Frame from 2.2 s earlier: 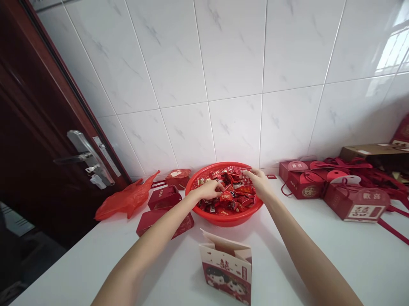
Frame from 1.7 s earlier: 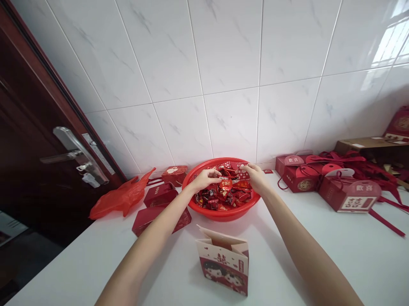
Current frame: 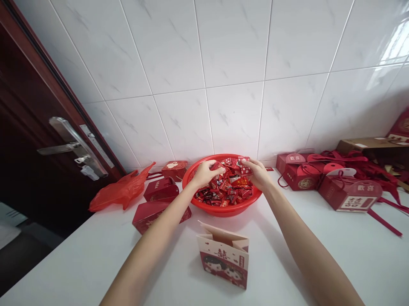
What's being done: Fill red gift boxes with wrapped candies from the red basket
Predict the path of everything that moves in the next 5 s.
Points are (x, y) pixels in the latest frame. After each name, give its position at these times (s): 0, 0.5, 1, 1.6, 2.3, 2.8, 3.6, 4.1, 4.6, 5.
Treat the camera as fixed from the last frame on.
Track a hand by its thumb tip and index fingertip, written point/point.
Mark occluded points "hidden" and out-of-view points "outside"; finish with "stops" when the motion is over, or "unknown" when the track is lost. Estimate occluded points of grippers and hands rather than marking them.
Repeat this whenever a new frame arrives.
cartoon couple gift box: (224, 258) (224, 258) (227, 251) (229, 235) (229, 237) (229, 233) (228, 227) (232, 225) (242, 218) (320, 162)
bunch of red candy packets: (243, 165) (231, 166) (243, 179) (223, 208) (228, 205) hidden hidden hidden hidden hidden
left hand: (228, 168)/(219, 171) (219, 164)/(220, 166) (218, 226)/(225, 227) (226, 227)/(226, 216) (225, 231)/(230, 212) (223, 232)/(230, 203) (209, 199)/(208, 193) (209, 204)/(213, 199) (212, 200)/(211, 186) (216, 199)/(221, 199)
right hand: (239, 160)/(239, 161) (231, 159)/(230, 161) (250, 170)/(246, 168) (228, 202)/(228, 213) (223, 204)/(220, 209) (235, 199)/(230, 192) (232, 201)/(234, 197) (230, 192)/(241, 199) (247, 183)/(251, 190) (350, 144)/(349, 149)

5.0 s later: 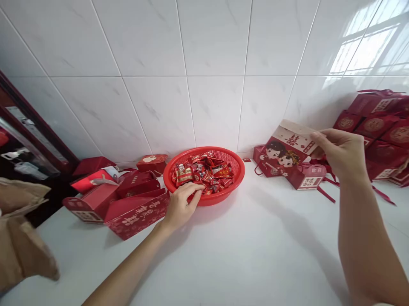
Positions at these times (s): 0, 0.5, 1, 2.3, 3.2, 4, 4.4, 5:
cartoon couple gift box: (288, 150) (293, 168) (290, 175) stops
red floral gift box: (137, 215) (137, 215) (137, 215) (137, 215) (191, 245) (214, 225) stops
right hand: (308, 136)/(308, 139) (305, 155)/(304, 159) (296, 158)/(300, 161) (203, 194)/(198, 194) (199, 216)/(185, 194) (219, 198)/(237, 201) (220, 199)/(239, 201) (215, 164)/(217, 168)

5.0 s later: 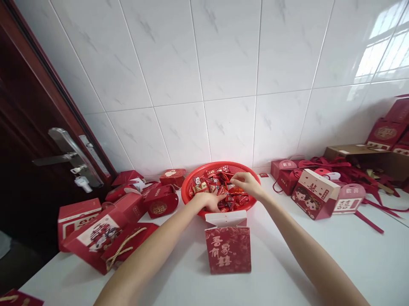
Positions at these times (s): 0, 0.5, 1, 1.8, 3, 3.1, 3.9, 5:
orange-red wrapped candy: hidden hidden (226, 193) (223, 183) (216, 178) (217, 178) (217, 183) hidden
bunch of dark and silver wrapped candies: hidden hidden hidden hidden (231, 182) (231, 181) (236, 179) (239, 178)
left hand: (219, 220)/(226, 202) (220, 215)/(222, 213) (232, 205)/(223, 200) (232, 187)/(230, 182) (230, 182)/(227, 175) (230, 183)/(227, 175) (224, 177)/(226, 173) (217, 214)/(222, 205)
right hand: (230, 180)/(232, 184) (231, 185)/(232, 187) (230, 180)/(234, 187) (229, 186)/(229, 176) (228, 192)/(234, 187) (229, 188)/(231, 180) (231, 183)/(234, 181) (234, 184)/(238, 180)

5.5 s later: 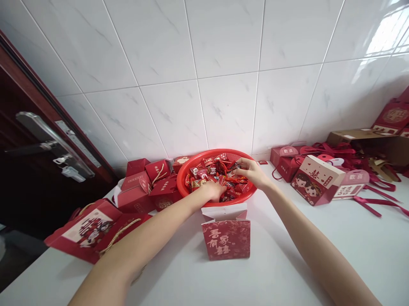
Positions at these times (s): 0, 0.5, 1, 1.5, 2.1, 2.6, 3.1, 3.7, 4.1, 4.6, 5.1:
left hand: (218, 203)/(224, 197) (222, 186)/(225, 183) (222, 167)/(218, 167) (224, 162)/(222, 165) (227, 167)/(224, 175) (220, 176)/(220, 180) unknown
right hand: (232, 172)/(236, 168) (232, 170)/(237, 167) (233, 166)/(237, 165) (233, 166)/(237, 166) (233, 167)/(235, 167) (233, 167)/(236, 166) (234, 165)/(237, 165) (235, 164)/(238, 164) (235, 162)/(238, 162) (232, 168)/(233, 168) (231, 169)/(231, 169)

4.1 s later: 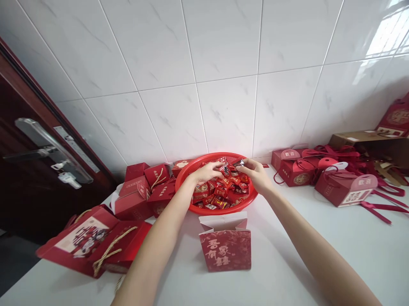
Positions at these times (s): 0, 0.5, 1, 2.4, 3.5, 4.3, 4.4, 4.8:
bunch of dark and silver wrapped candies: (239, 164) (233, 169) (234, 171) (235, 170) (238, 166) (239, 164) (239, 164) (234, 168)
left hand: (224, 177)/(230, 167) (228, 178)/(232, 166) (229, 165)/(230, 162) (226, 194)/(225, 186) (235, 207)/(236, 201) (230, 170)/(230, 168) (231, 168)/(231, 166) (232, 171)/(234, 164)
right hand: (234, 166)/(238, 167) (232, 173)/(233, 173) (231, 174)/(231, 174) (232, 173)/(234, 174) (234, 169)/(236, 170) (238, 164)/(239, 165) (238, 164)/(240, 165) (233, 170)/(233, 168)

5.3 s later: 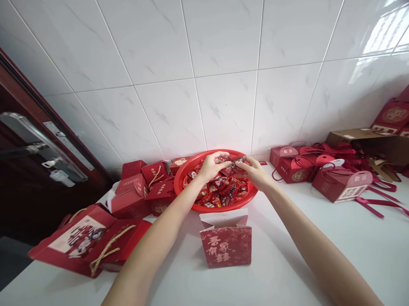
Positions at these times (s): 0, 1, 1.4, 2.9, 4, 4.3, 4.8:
bunch of dark and silver wrapped candies: (236, 162) (236, 159) (237, 161) (241, 160) (245, 157) (242, 156) (237, 162)
left hand: (233, 164)/(229, 156) (234, 165)/(233, 156) (236, 166)/(234, 158) (231, 197)/(234, 191) (225, 169)/(229, 169) (223, 167)/(223, 160) (218, 177)/(215, 164)
right hand: (234, 162)/(236, 163) (238, 161)/(237, 160) (237, 162)/(237, 162) (241, 159)/(243, 160) (246, 155)/(247, 157) (245, 158)/(243, 157) (243, 168)/(239, 162)

